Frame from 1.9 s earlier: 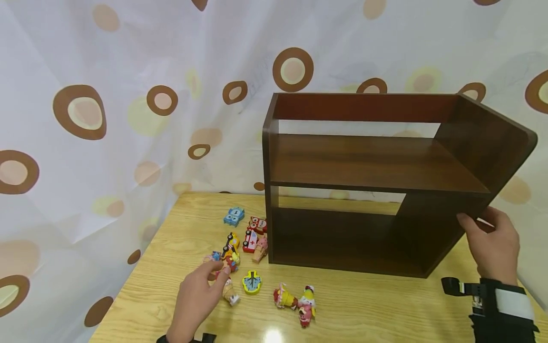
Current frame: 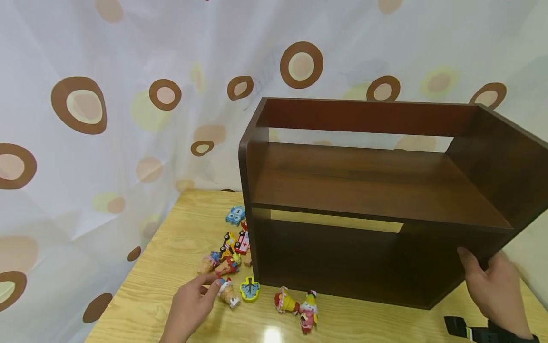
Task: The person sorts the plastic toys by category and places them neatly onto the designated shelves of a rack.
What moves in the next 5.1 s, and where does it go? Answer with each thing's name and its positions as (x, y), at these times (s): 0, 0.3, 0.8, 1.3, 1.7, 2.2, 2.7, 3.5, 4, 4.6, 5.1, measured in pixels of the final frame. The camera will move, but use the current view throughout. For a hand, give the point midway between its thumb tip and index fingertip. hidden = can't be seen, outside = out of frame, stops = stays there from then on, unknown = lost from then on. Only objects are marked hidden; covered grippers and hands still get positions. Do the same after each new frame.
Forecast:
blue block-shaped toy figure: (235, 215) (235, 215) (235, 215) (235, 215) (235, 215) (235, 215) (234, 214) (210, 201) (224, 237) (289, 268) (299, 257)
left hand: (229, 274) (230, 272) (228, 251) (234, 213) (235, 213) (242, 218) (242, 221) (211, 195) (230, 222) (298, 254) (302, 248)
right hand: (467, 239) (465, 246) (464, 245) (463, 249) (463, 250) (465, 250) (466, 250) (470, 246) stops

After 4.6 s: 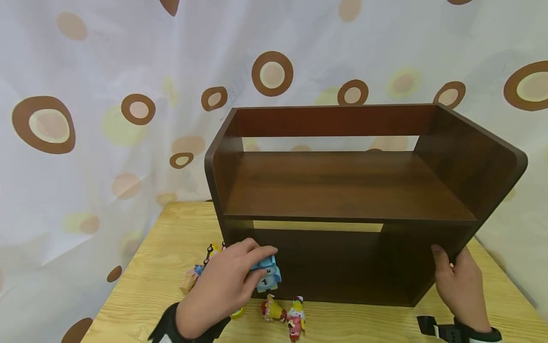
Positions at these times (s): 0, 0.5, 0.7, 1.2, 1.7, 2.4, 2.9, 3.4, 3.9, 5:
blue block-shaped toy figure: (266, 273) (281, 262) (278, 264) (273, 272) hidden hidden hidden (258, 270) stops
left hand: (278, 259) (285, 253) (283, 253) (280, 259) (276, 261) (273, 265) (282, 257) (241, 254) (211, 224) unknown

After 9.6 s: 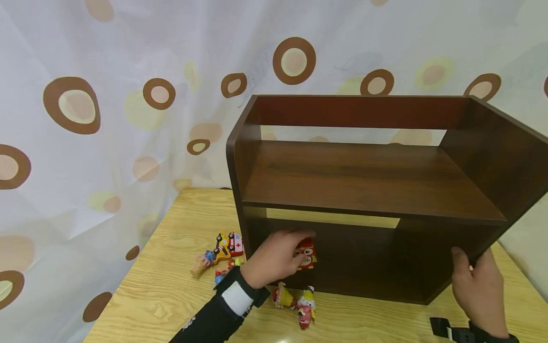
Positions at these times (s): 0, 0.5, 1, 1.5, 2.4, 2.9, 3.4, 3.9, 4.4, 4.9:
red block-shaped toy figure: (305, 253) (303, 253) (299, 256) (297, 258) (292, 260) stops
left hand: (317, 243) (312, 246) (309, 249) (305, 251) (303, 248) (295, 259) (240, 242) (228, 216) (241, 226) (247, 237)

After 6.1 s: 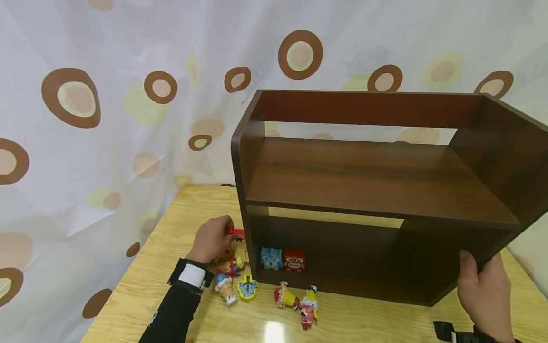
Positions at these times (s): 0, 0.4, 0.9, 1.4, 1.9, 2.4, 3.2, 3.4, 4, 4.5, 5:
red and white toy ambulance: (235, 233) (208, 209) (210, 219) (297, 261) (329, 252) (331, 257) (328, 259) (328, 258) (325, 261) stops
left hand: (241, 232) (215, 209) (216, 219) (297, 257) (331, 247) (331, 252) (329, 254) (328, 254) (325, 258) stops

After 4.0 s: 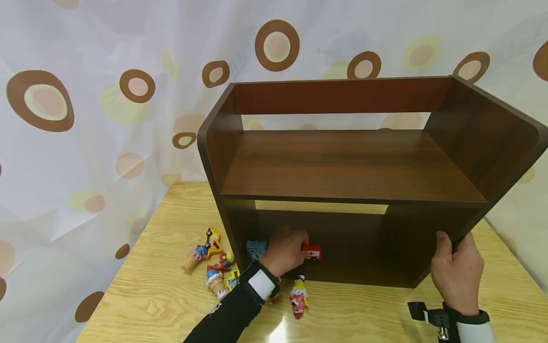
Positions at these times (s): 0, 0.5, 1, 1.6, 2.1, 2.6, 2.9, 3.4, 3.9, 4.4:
left hand: (314, 248) (312, 248) (312, 250) (317, 239) (312, 264) (193, 211) (203, 200) (225, 231) (226, 240) (229, 242)

